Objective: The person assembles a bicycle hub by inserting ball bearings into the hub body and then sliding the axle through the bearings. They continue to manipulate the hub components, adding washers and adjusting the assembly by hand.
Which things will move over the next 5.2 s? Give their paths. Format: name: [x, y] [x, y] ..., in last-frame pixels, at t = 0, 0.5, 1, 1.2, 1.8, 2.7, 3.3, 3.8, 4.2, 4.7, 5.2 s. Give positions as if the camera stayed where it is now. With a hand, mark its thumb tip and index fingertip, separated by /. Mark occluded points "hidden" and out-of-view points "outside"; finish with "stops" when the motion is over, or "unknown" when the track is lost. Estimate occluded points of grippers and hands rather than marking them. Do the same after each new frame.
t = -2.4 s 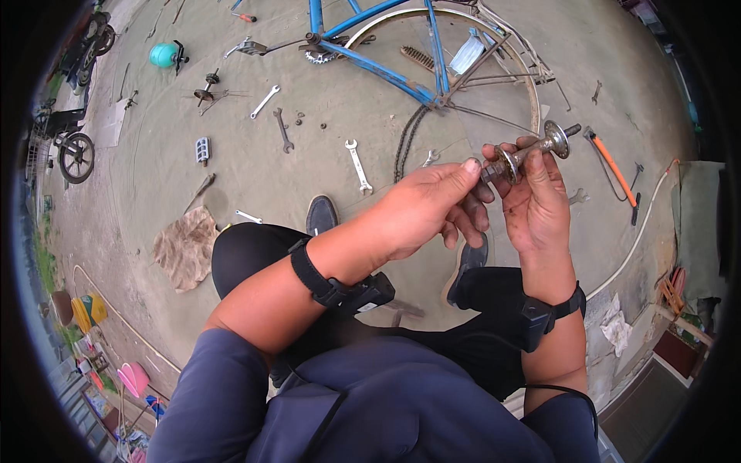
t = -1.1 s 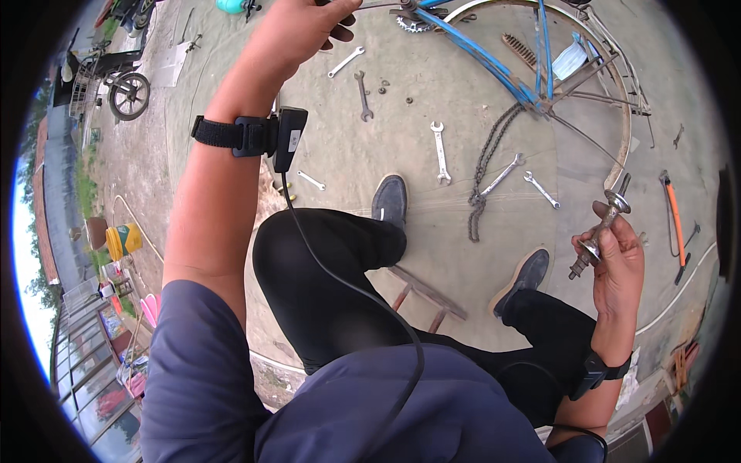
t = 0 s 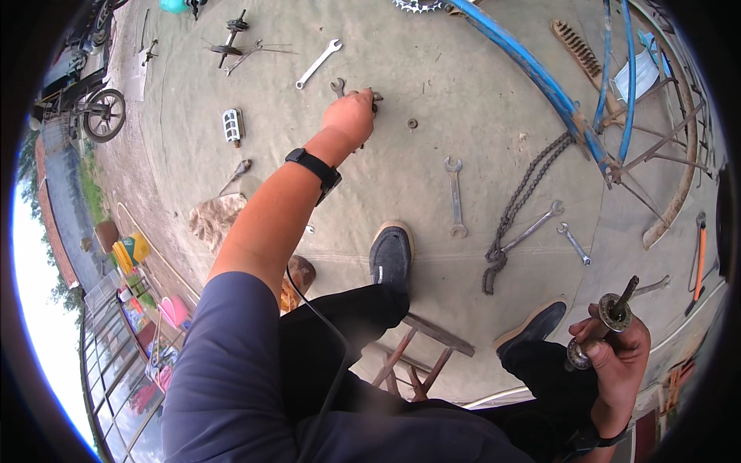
metal bicycle hub with axle: [597, 331] [605, 337] [590, 414] [577, 434] [569, 454] outside outside outside outside [573, 459] [571, 456]
dark metal cone nut: [376, 97] [390, 108] [610, 371] outside outside outside outside outside outside outside [538, 458]
left hand: [371, 113]/[363, 105] [395, 118]/[391, 118] [597, 366]/[617, 329] outside outside outside outside outside outside outside/[547, 455] outside/[535, 446]
right hand: [587, 345]/[591, 318] [596, 350]/[596, 328] [570, 428]/[585, 412] [561, 443]/[578, 428] [557, 459]/[574, 448] [559, 458]/outside [563, 458]/outside [563, 457]/outside [561, 454]/outside [567, 446]/outside [568, 445]/outside

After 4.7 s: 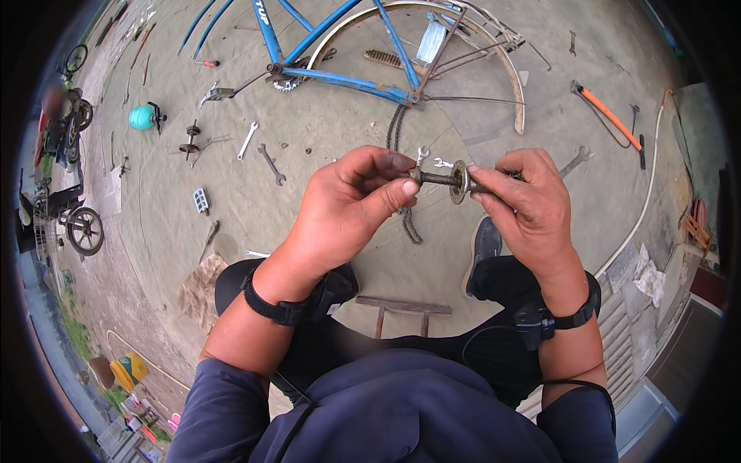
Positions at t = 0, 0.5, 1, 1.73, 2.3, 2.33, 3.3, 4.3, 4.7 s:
right hand: [481, 199]/[477, 169] [481, 198]/[473, 169] [483, 200]/[471, 170] [485, 200]/[473, 171] [476, 207]/[469, 180] [475, 207]/[468, 180] [480, 203]/[466, 173] [473, 208]/[467, 179] [473, 209]/[467, 180]

